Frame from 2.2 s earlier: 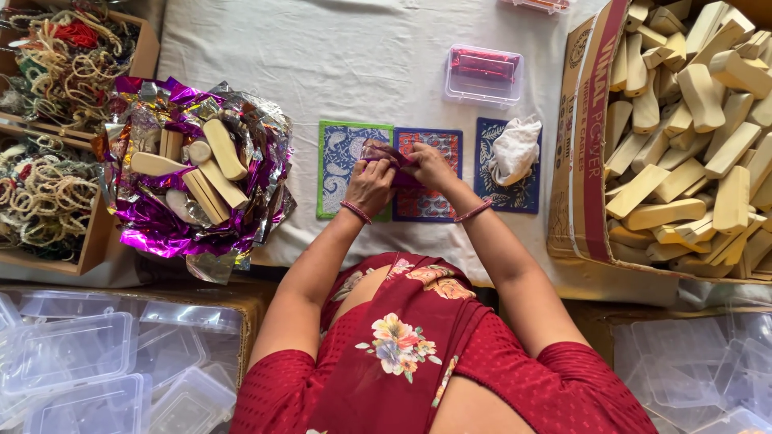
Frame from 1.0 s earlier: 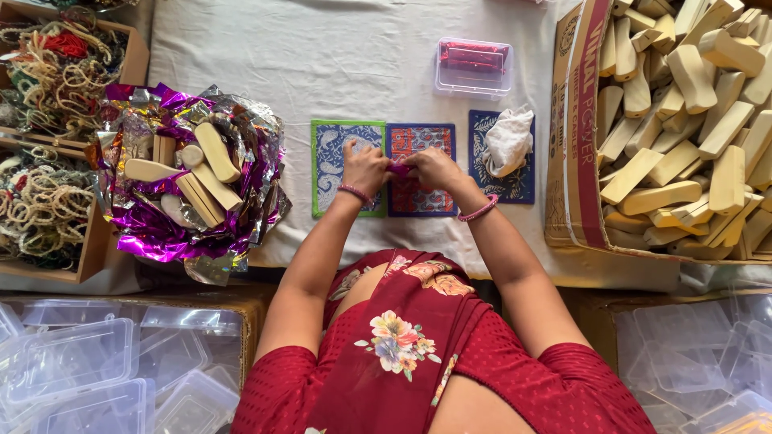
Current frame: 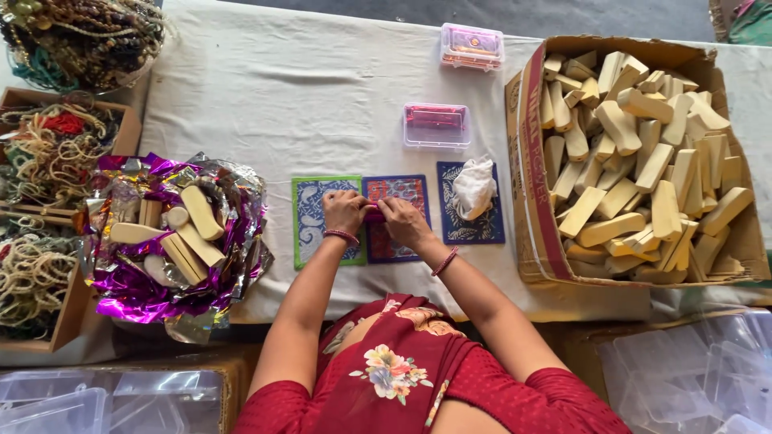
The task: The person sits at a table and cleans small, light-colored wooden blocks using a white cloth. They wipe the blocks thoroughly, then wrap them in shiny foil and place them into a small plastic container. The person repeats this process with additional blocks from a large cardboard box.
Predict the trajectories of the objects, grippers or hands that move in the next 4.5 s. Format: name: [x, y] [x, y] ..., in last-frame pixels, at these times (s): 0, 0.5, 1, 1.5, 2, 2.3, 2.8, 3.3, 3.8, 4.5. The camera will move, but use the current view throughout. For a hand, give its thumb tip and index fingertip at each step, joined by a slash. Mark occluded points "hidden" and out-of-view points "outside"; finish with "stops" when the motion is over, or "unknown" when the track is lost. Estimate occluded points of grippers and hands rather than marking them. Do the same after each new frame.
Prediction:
purple foil-wrapped block: [374, 211] [420, 198] [436, 197] [440, 175] [427, 152] [425, 149] [423, 148] [428, 149] [428, 149] [436, 150]
clear plastic container with hinged lid: [437, 125] [437, 125] [437, 125] [437, 125] [439, 127] [437, 127] [431, 129] [430, 133] [430, 142] [435, 140]
left hand: [375, 207]/[369, 203] [407, 191]/[396, 186] [401, 137]/[385, 149] [392, 149]/[387, 167] [408, 123]/[396, 121] [408, 156]/[404, 148] [415, 186]/[417, 155] [413, 179]/[414, 156] [400, 189]/[405, 165] [410, 199]/[396, 161]
right hand: [386, 222]/[379, 200] [426, 220]/[434, 205] [444, 219]/[454, 199] [448, 199]/[458, 177] [445, 169]/[448, 142] [440, 164]/[437, 144] [434, 162]/[435, 146] [430, 152]/[440, 150] [435, 177]/[440, 167] [442, 160]/[445, 153]

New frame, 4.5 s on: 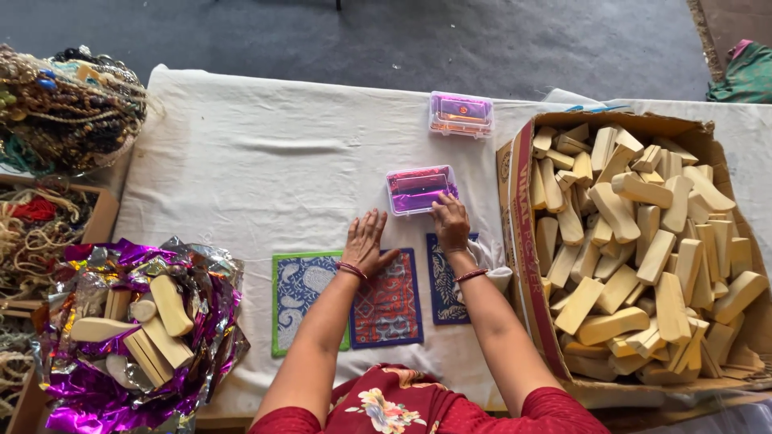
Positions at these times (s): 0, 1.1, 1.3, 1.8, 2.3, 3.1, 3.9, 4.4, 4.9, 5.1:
purple foil-wrapped block: [423, 200] [459, 107] [467, 106] stops
clear plastic container with hinged lid: [422, 190] [461, 99] stops
white cloth: [489, 268] [489, 268] [489, 268] [489, 268] [489, 268] [489, 268] [474, 255] [401, 250] [399, 253] [349, 309]
light wooden block: hidden hidden hidden hidden hidden hidden [363, 279] [389, 272] [385, 281] hidden
left hand: [399, 250]/[383, 211] [398, 243]/[386, 208] [398, 242]/[386, 207] [389, 242]/[380, 219] [371, 280]/[366, 264] [390, 290]/[386, 276] [357, 264]/[360, 250] [385, 266]/[392, 256] [384, 269]/[390, 255] [379, 269]/[392, 256]
right hand: [431, 210]/[434, 202] [465, 122]/[471, 114] [453, 133]/[464, 109] [442, 248]/[452, 233] [586, 268]/[617, 251] [570, 246]/[593, 225] [471, 264]/[472, 253] [401, 249]/[400, 242] [408, 247]/[402, 235] [372, 286]/[369, 271]

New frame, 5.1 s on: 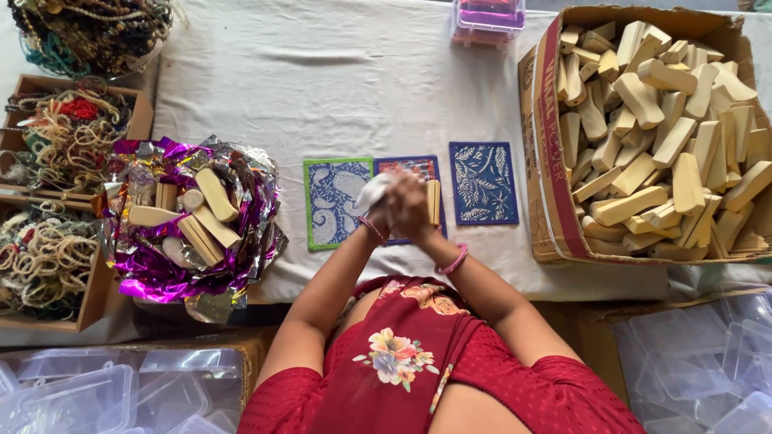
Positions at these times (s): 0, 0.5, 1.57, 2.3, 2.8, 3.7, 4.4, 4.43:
white cloth: [378, 189] [393, 173] [408, 167] [411, 189] [387, 197] [378, 190] [406, 159] [412, 158]
light wooden block: hidden hidden [403, 210] [391, 186] [397, 181] hidden [398, 199] [397, 196]
left hand: [402, 181]/[415, 171] [408, 195]/[412, 189] [402, 190]/[408, 188] [403, 197]/[402, 182] [370, 177]/[401, 177] [389, 177]/[397, 168] stops
right hand: [397, 181]/[395, 168] [404, 180]/[401, 172] [418, 165]/[422, 165] [410, 215]/[415, 185] [389, 211]/[391, 181] [386, 205]/[378, 196] [409, 164]/[413, 152] [413, 163]/[420, 152]

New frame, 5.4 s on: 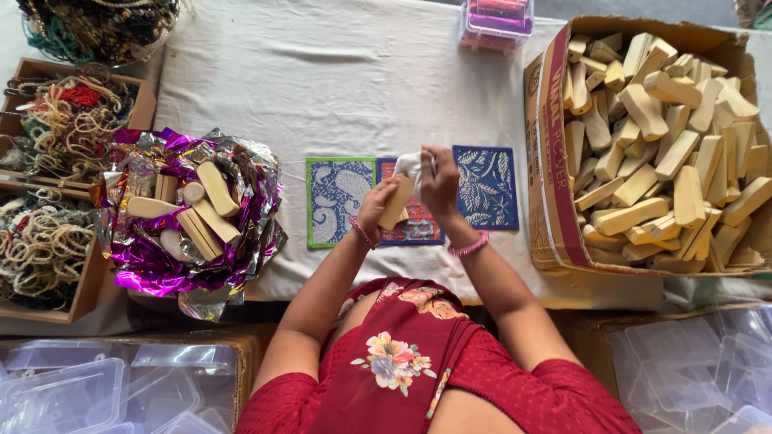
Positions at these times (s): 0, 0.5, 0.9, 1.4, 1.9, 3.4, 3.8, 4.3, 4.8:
white cloth: [411, 166] [427, 173] [418, 196] [384, 185] [375, 188] [394, 189] [402, 177] [401, 187] [393, 189]
light wooden block: [396, 201] [399, 206] [399, 204] [363, 193] hidden [383, 202] [388, 195] [396, 185] [390, 197]
left hand: [394, 181]/[404, 177] [398, 187]/[408, 180] [402, 185]/[412, 178] [365, 182]/[353, 166] [362, 177]/[365, 165] [382, 197]/[376, 183] [399, 182]/[403, 172] [390, 182]/[392, 175] [385, 175]/[385, 158]
right hand: [417, 162]/[414, 154] [421, 159]/[422, 164] [422, 157]/[418, 153] [389, 218]/[376, 199] [375, 221]/[371, 194] [390, 197]/[399, 184] [409, 178]/[403, 171] [414, 163]/[407, 165] [390, 193]/[393, 171]

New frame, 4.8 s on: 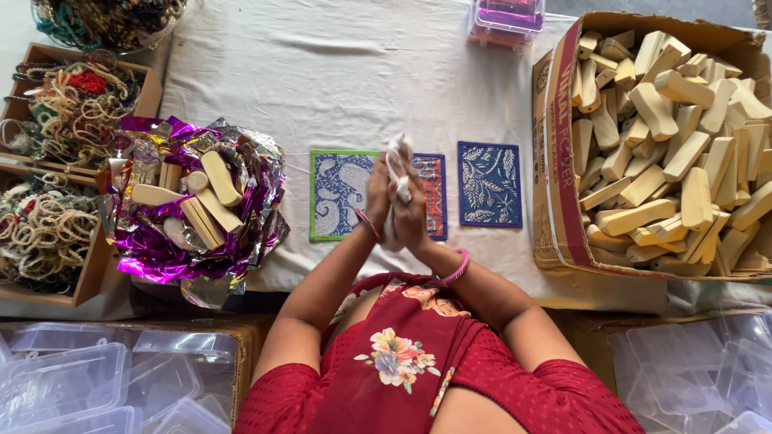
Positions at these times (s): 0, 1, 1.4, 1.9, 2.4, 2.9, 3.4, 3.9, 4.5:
white cloth: [398, 178] [415, 203] [413, 193] [414, 159] [391, 188] [390, 177] [379, 190] [376, 177] [391, 178]
light wooden block: [394, 186] [383, 205] [394, 196] [412, 209] [371, 180] [385, 177] [399, 173] [388, 165] hidden
light wooden block: hidden hidden [385, 201] [422, 215] hidden hidden hidden hidden hidden
left hand: [390, 164]/[391, 147] [382, 184]/[387, 183] [372, 174]/[391, 168] [413, 186]/[426, 186] [359, 162]/[365, 152] [384, 173]/[405, 168] [397, 179]/[414, 177] [380, 174]/[396, 167] [396, 185]/[402, 181]
right hand: [395, 183]/[398, 160] [409, 211]/[417, 192] [411, 195]/[414, 184] [427, 158]/[425, 145] [402, 221]/[394, 197] [390, 183]/[393, 164] [379, 189]/[377, 177] [375, 191]/[377, 174] [393, 177]/[390, 174]

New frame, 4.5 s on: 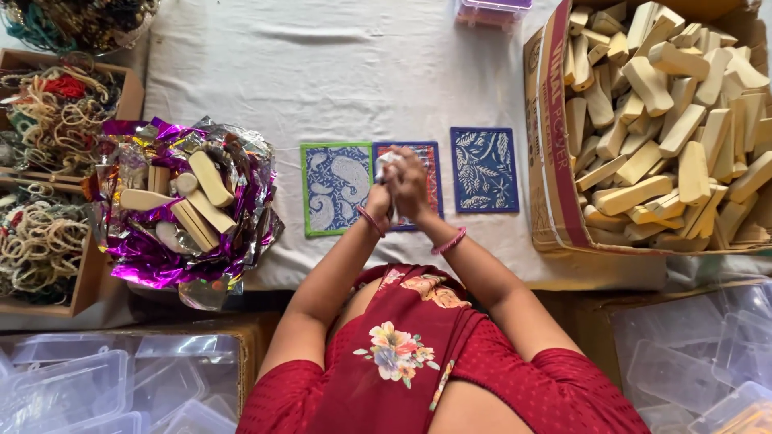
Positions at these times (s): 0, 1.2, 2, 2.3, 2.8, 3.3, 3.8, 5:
white cloth: [387, 170] [418, 168] [416, 179] [389, 184] [429, 144] [435, 148] [421, 164] [415, 176]
light wooden block: hidden [391, 187] [373, 187] stops
light wooden block: hidden [424, 213] [408, 195] [384, 164] [417, 204] [416, 198] [404, 199] [401, 201]
left hand: [393, 176]/[399, 173] [392, 175]/[399, 168] [399, 169]/[403, 163] [367, 152]/[384, 138] [417, 174]/[425, 171] [418, 170]/[429, 162] [410, 171]/[423, 165] [403, 173]/[414, 177]
right hand: [389, 169]/[386, 166] [417, 153]/[418, 151] [400, 211]/[409, 172] [389, 212]/[388, 202] [431, 127]/[440, 131] [419, 147]/[425, 146] [412, 166]/[423, 154] [414, 186]/[418, 168]

